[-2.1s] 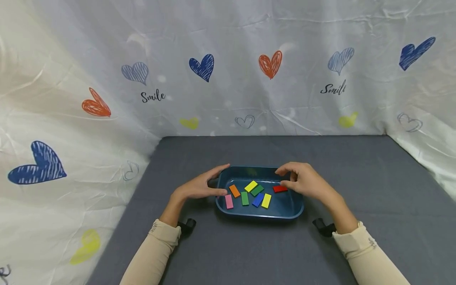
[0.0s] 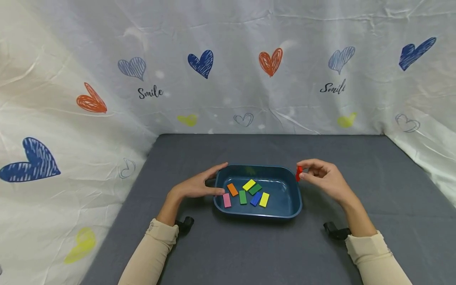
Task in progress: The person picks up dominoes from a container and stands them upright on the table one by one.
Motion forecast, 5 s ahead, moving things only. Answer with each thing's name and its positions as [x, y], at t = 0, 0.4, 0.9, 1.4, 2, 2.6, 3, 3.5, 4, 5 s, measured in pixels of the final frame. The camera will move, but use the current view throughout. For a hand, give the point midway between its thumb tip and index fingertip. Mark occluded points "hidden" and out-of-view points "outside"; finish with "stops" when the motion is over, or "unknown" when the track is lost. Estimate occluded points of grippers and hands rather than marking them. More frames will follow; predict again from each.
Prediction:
red domino: [299, 173] [309, 185] stops
right hand: [298, 172] [307, 183] [308, 188] [307, 189] [306, 187] [310, 176] [283, 182] [261, 197] [261, 198] [265, 203]

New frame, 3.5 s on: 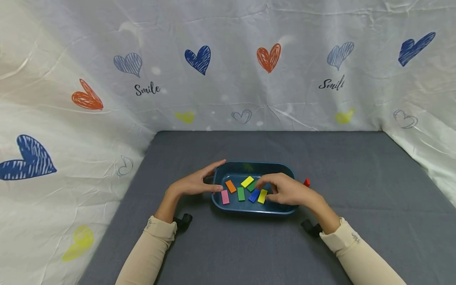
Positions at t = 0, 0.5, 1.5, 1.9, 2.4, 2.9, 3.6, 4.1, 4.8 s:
yellow domino: [262, 196] [264, 197] [264, 197] [264, 199] [263, 197] [269, 179] [323, 171] [315, 184] [315, 185]
right hand: [259, 194] [259, 195] [263, 200] [262, 202] [258, 199] [267, 180] [322, 170] [315, 185] [314, 187]

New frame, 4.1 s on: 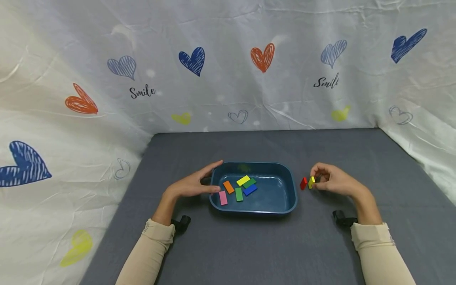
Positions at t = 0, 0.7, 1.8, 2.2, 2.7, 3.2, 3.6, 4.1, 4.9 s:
right hand: [311, 183] [311, 185] [289, 162] [258, 176] [246, 188] [247, 190] [248, 191] [247, 192] [244, 195]

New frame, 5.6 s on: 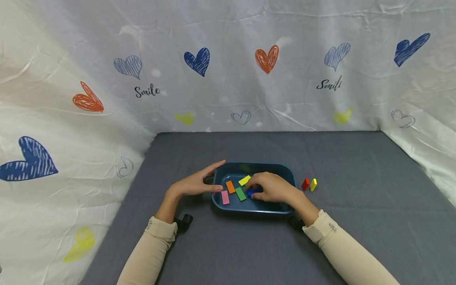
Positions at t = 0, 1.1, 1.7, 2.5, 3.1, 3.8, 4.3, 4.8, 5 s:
blue domino: [252, 192] [285, 166] [320, 170] [322, 183] stops
right hand: [247, 195] [285, 167] [320, 168] [321, 183] [320, 185] [320, 186] [323, 176] [285, 175] [270, 180]

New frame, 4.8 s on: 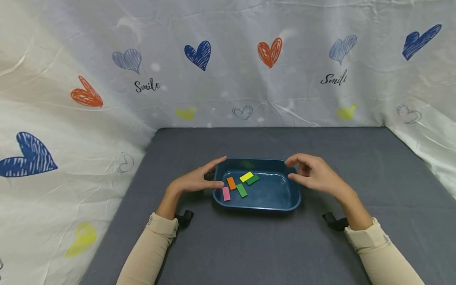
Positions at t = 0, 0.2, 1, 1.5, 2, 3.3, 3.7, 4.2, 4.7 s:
dark green domino: [253, 180] [253, 180] [253, 180] [252, 181] [252, 185] [250, 186] [251, 186] [251, 185] [276, 165]
right hand: [287, 173] [271, 177] [253, 181] [254, 182] [254, 186] [245, 188] [245, 190] [247, 186] [275, 168]

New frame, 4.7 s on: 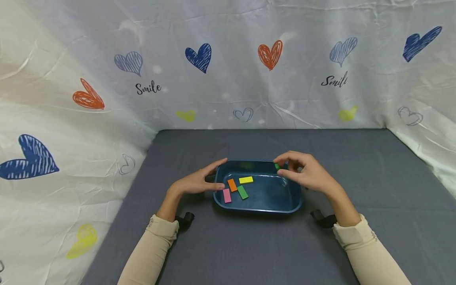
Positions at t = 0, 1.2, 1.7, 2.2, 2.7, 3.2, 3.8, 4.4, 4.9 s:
dark green domino: [277, 167] [335, 167] [332, 180] [330, 183] stops
right hand: [276, 169] [334, 165] [331, 179] [330, 184] [332, 183] [332, 184] [331, 176] [314, 165] [276, 163]

